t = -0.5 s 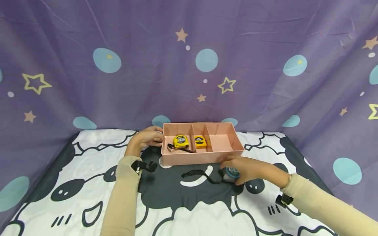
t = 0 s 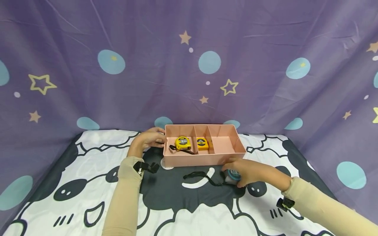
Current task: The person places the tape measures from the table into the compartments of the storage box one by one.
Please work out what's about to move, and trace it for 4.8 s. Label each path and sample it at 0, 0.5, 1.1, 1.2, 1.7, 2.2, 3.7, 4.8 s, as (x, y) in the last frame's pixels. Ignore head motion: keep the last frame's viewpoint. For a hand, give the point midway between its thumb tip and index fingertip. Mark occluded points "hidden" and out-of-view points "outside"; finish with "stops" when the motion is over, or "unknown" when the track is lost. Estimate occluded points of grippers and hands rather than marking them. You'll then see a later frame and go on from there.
teal and gray tape measure: (232, 177) (233, 178) (233, 180) (233, 180) (229, 177) (228, 175) (236, 148) (243, 125)
right hand: (226, 179) (226, 179) (227, 181) (227, 181) (223, 178) (222, 177) (228, 149) (233, 127)

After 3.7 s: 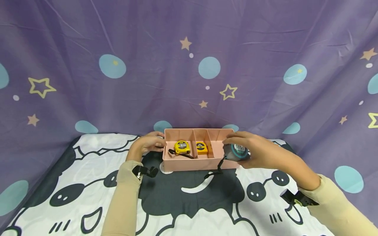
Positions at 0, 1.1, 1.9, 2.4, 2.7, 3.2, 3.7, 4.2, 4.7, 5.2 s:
teal and gray tape measure: (236, 151) (243, 129) (246, 120) (242, 121) (241, 123) (242, 123) (242, 124) (239, 126) (235, 127) (234, 128)
right hand: (228, 153) (233, 130) (237, 123) (235, 123) (234, 124) (235, 125) (235, 126) (232, 127) (230, 128) (229, 129)

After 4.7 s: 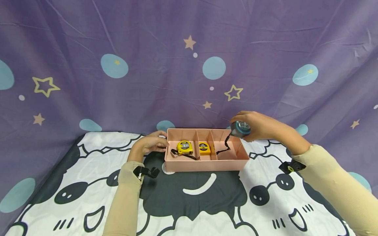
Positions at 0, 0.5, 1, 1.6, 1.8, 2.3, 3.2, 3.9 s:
teal and gray tape measure: (240, 129) (239, 130) (237, 133) (236, 134) (236, 134) (234, 133) (231, 138) (229, 142)
right hand: (234, 130) (233, 131) (231, 134) (230, 136) (229, 136) (227, 135) (225, 142) (224, 146)

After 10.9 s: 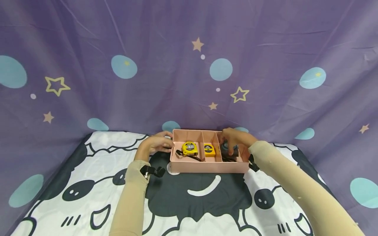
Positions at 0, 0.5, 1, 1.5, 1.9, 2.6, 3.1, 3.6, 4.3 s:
left hand: (170, 141) (170, 142) (170, 142) (170, 142) (170, 142) (169, 141) (169, 142) (169, 141) (169, 132)

